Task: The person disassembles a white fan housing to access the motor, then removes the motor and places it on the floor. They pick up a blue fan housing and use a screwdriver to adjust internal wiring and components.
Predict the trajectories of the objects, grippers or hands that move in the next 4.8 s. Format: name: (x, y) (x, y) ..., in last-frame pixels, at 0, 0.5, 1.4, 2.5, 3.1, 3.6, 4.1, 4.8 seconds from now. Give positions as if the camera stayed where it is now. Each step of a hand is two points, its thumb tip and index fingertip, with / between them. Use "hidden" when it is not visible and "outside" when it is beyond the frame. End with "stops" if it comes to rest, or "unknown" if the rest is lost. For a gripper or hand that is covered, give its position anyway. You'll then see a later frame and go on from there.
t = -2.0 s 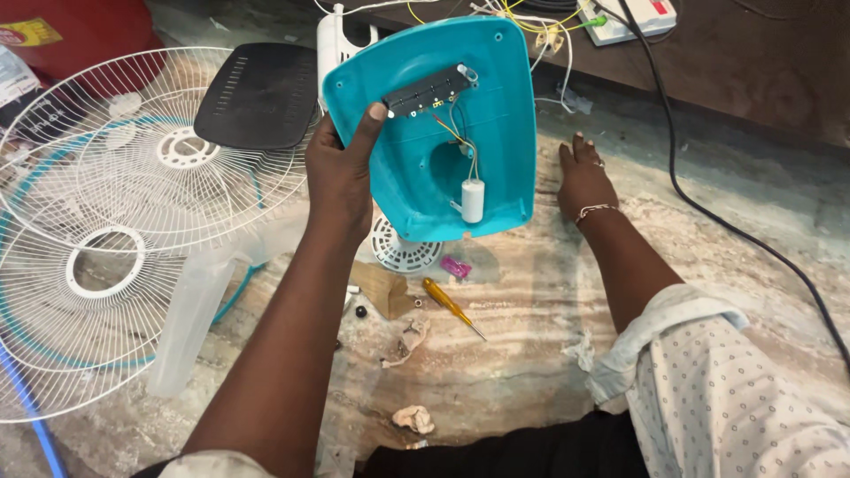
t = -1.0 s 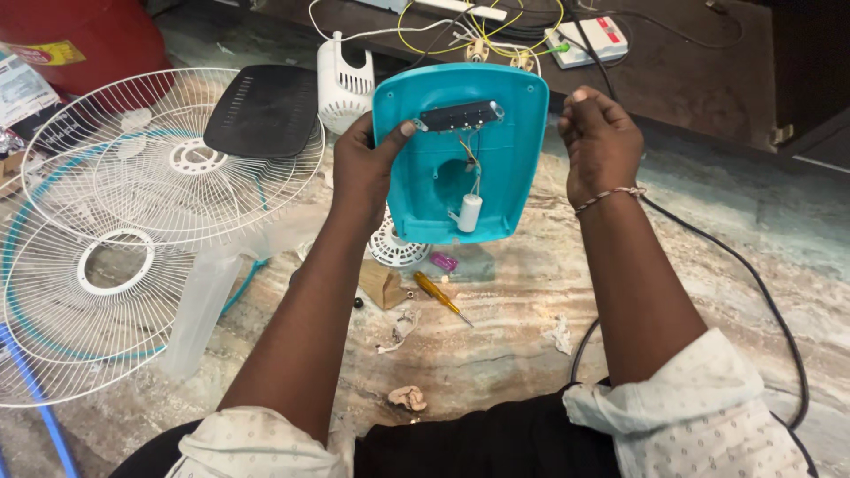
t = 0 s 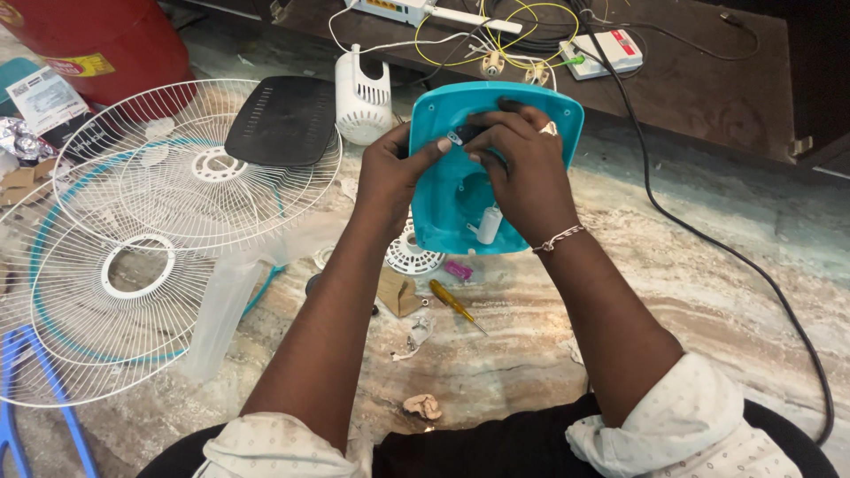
right hand: (476, 157)/(470, 150) (477, 152)/(471, 145) (462, 148)/(466, 138) (459, 145)/(469, 138) (465, 145)/(475, 139) (470, 143)/(475, 137) (466, 143)/(474, 137) (464, 145)/(465, 133)

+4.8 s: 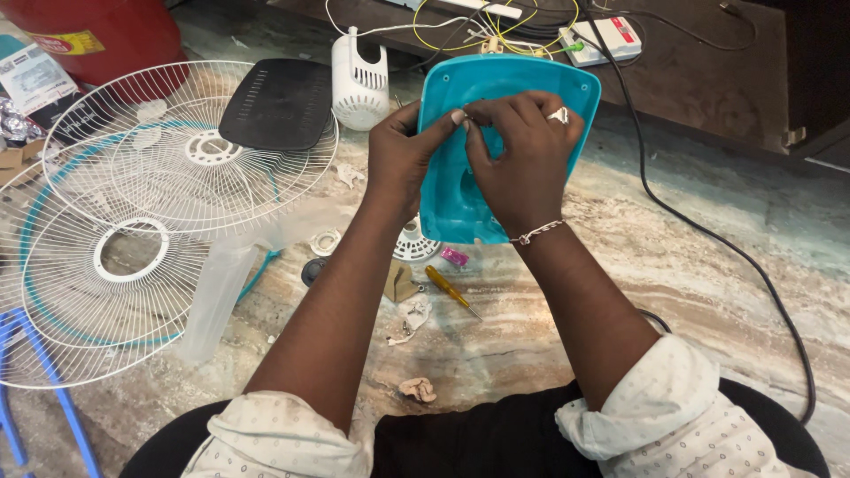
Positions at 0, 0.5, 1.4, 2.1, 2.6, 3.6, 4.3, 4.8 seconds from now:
yellow-handled screwdriver: (450, 289) (450, 289) (438, 280) (488, 208) (504, 153) (502, 155) (501, 155) (501, 141)
left hand: (458, 118)/(455, 110) (439, 116)/(436, 108) (449, 127)/(444, 117) (448, 125)/(443, 116) (449, 124)/(444, 117) (450, 125)/(445, 116) (456, 131)/(453, 124) (449, 126)/(446, 120)
right hand: (467, 126)/(469, 115) (443, 218)/(444, 211) (445, 293)/(457, 281) (462, 229)/(473, 203) (488, 162)/(501, 132) (488, 156)/(503, 125) (491, 142)/(501, 145) (490, 150)/(500, 130)

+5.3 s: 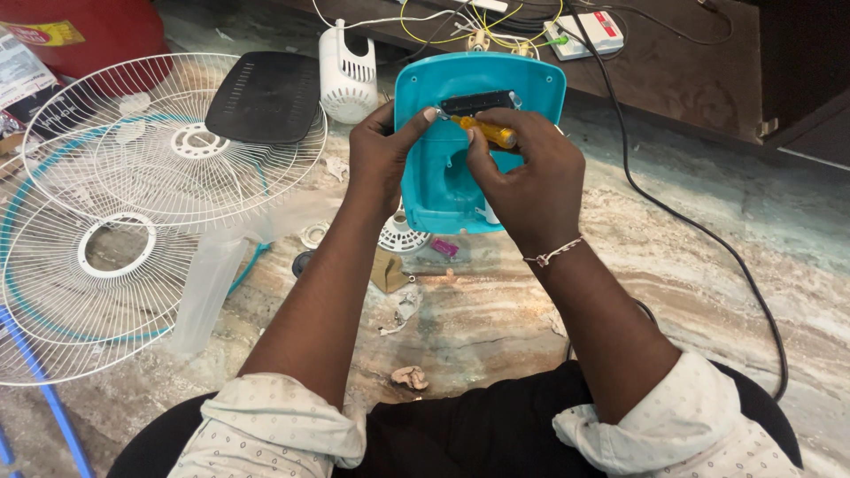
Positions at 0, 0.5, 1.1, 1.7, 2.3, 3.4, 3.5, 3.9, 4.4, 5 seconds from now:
yellow-handled screwdriver: (481, 127) (472, 138) (472, 143) (471, 132) (471, 140) stops
left hand: (432, 115)/(430, 110) (432, 113)/(430, 109) (430, 113)/(428, 109) (430, 115)/(429, 105) (440, 118)/(438, 113) (441, 121)/(438, 112) (441, 121)/(438, 111) (444, 126)/(442, 116) (439, 120)/(436, 113) (446, 125)/(444, 119)
right hand: (472, 134)/(482, 118) (456, 146)/(464, 131) (456, 146)/(473, 135) (472, 151)/(491, 129) (461, 151)/(477, 131) (475, 150)/(496, 127) (473, 154)/(491, 131) (479, 136)/(498, 146) (477, 139)/(494, 157) (481, 133)/(496, 149)

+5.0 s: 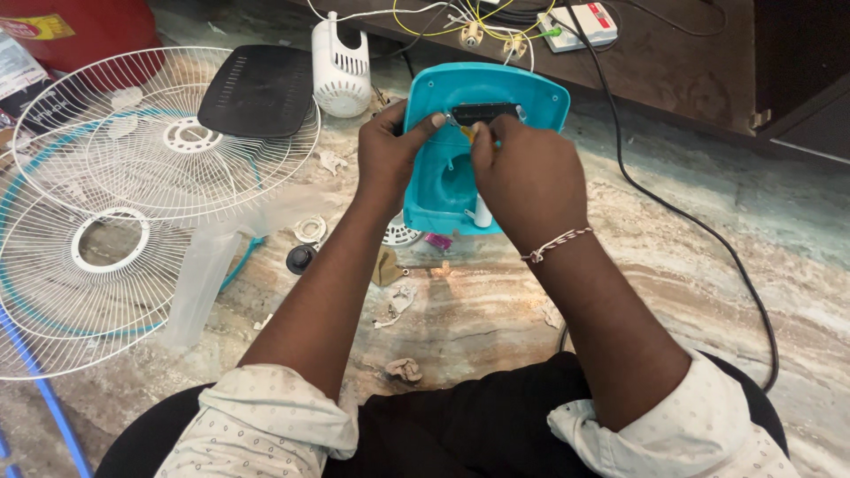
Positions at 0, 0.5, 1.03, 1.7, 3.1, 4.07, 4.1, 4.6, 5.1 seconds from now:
right hand: (477, 127)/(492, 143) (471, 145)/(487, 155) (474, 134)/(489, 147) (474, 137)/(489, 132) (479, 138)/(496, 143) (466, 149)/(493, 134) (463, 153)/(495, 130) (479, 133)/(500, 125) (478, 143)/(496, 135)

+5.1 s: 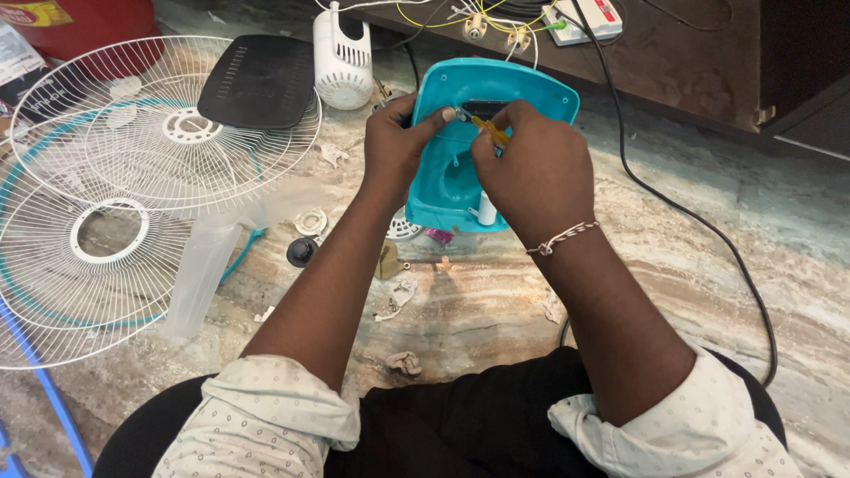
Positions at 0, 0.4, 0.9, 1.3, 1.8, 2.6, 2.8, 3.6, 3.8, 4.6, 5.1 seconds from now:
teal plastic fan base housing: (489, 143) (488, 143) (491, 143) (492, 142) (493, 149) (487, 159) (487, 161) (491, 159) (489, 158) (483, 147) (475, 152)
yellow-handled screwdriver: (490, 130) (488, 135) (487, 135) (485, 137) (488, 132) (484, 141) (484, 140) (485, 141) (484, 140) (497, 126) (594, 112)
left hand: (451, 115)/(447, 107) (451, 112)/(446, 103) (454, 112)/(449, 100) (455, 112)/(451, 101) (461, 124)/(456, 108) (453, 129)/(454, 117) (453, 130)/(454, 116) (451, 129)/(456, 115) (451, 129)/(455, 114) (432, 117)/(437, 101) (422, 121)/(422, 104)
right hand: (482, 138)/(501, 129) (478, 138)/(498, 133) (484, 143)/(501, 125) (481, 141)/(503, 129) (493, 133)/(506, 152) (484, 143)/(500, 157) (487, 145)/(502, 164) (484, 143)/(492, 153) (483, 141)/(495, 157) (472, 148)/(514, 138) (567, 112)/(573, 100)

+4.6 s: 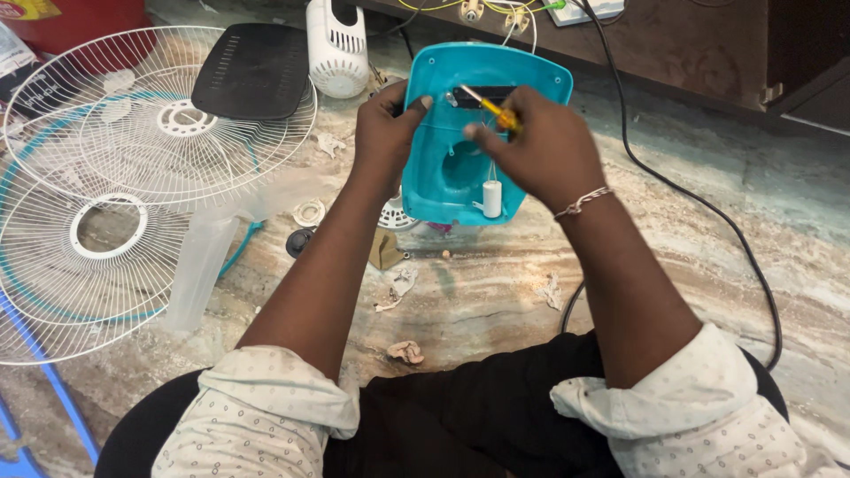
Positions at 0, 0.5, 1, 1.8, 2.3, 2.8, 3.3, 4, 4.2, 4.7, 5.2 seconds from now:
teal plastic fan base housing: (481, 133) (473, 138) (468, 178) (457, 182) (451, 179) (436, 171) (425, 143) (413, 151) (410, 157) (406, 158) (406, 164)
yellow-handled screwdriver: (494, 110) (594, 93) (555, 136) (546, 149) (538, 146) (527, 141) (521, 123) (506, 120) (501, 125) (493, 126) (491, 129)
left hand: (429, 103)/(433, 86) (418, 106)/(418, 90) (422, 165)/(414, 139) (323, 284)/(318, 265) (339, 271)/(333, 267) (446, 191)/(438, 192) (455, 143)/(449, 152) (429, 127)/(435, 151) (438, 132)/(451, 147) (449, 116)/(441, 151) (443, 123)/(448, 154)
right hand: (469, 133)/(512, 122) (566, 93)/(572, 82) (532, 144)/(538, 131) (519, 156)/(522, 148) (511, 151)/(517, 142) (498, 143)/(502, 139) (492, 124)/(494, 124) (475, 125)/(480, 124) (473, 130)/(478, 123) (465, 133)/(475, 124) (462, 135)/(469, 127)

